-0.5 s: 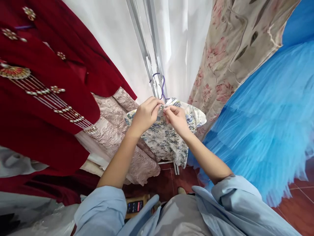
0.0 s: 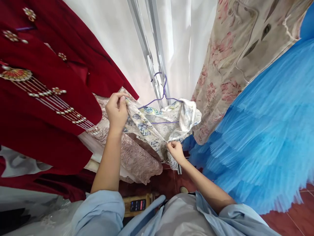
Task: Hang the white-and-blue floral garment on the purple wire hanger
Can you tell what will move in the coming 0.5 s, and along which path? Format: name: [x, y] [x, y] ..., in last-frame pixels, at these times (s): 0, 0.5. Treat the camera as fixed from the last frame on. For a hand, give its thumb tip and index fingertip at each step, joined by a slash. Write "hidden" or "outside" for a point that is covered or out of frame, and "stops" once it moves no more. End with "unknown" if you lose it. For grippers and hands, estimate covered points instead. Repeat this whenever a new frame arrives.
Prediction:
white-and-blue floral garment: [164, 131] [167, 148]
right hand: [168, 144]/[172, 150] [154, 149]/[156, 137]

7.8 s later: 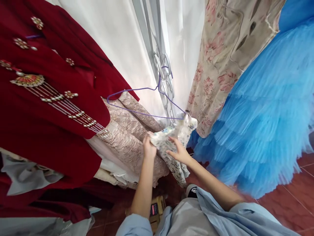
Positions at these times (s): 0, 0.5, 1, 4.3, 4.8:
white-and-blue floral garment: [173, 144] [197, 164] [197, 160] [166, 133] [172, 134]
right hand: [168, 150]/[168, 140] [194, 144]/[195, 146] unknown

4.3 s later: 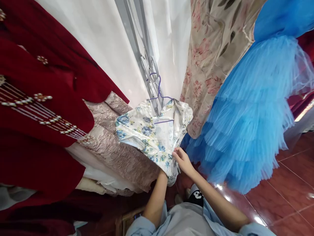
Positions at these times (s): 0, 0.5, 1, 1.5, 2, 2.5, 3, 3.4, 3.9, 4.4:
white-and-blue floral garment: [156, 136] [163, 136] [165, 137] [162, 135] [163, 144] [166, 137] [160, 137] [174, 152] [178, 168] [188, 138]
right hand: [173, 154]/[173, 154] [171, 162]/[174, 162] [173, 157]/[175, 163] [156, 98]/[159, 105] [160, 108]/[161, 114] [159, 118]/[162, 123] [161, 147]/[167, 152] [150, 157]/[150, 145] [197, 146]/[199, 147] [199, 97]/[200, 99]

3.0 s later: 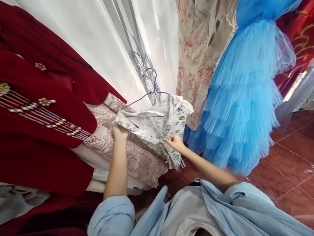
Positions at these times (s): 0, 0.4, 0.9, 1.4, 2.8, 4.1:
white-and-blue floral garment: [162, 131] [177, 142] [182, 155] [188, 125] [174, 140] [177, 165]
right hand: [164, 140]/[170, 144] [155, 150]/[153, 139] [198, 132]/[199, 132] [194, 87]/[195, 89] [176, 118]/[179, 121] [188, 143]/[187, 145]

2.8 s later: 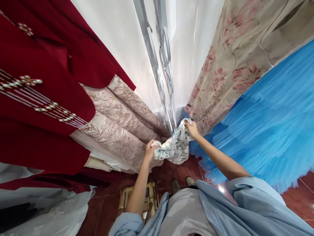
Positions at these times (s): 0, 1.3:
white-and-blue floral garment: [174, 146] [169, 181]
left hand: [157, 147]/[156, 146] [145, 156]/[144, 161]
right hand: [184, 121]/[186, 126] [188, 166]/[187, 166]

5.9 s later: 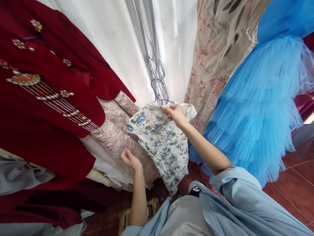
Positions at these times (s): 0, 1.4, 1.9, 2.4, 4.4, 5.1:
white-and-blue floral garment: [163, 141] [162, 138] [180, 145] [175, 171] [165, 153] [169, 141]
purple wire hanger: [158, 101] [158, 101] [158, 101] [158, 101] [158, 101] [138, 109]
right hand: [160, 106]/[165, 112] [166, 145]/[168, 141] [159, 154]/[156, 141] [179, 172]/[174, 164] [183, 122]/[182, 123] [173, 103]/[171, 103]

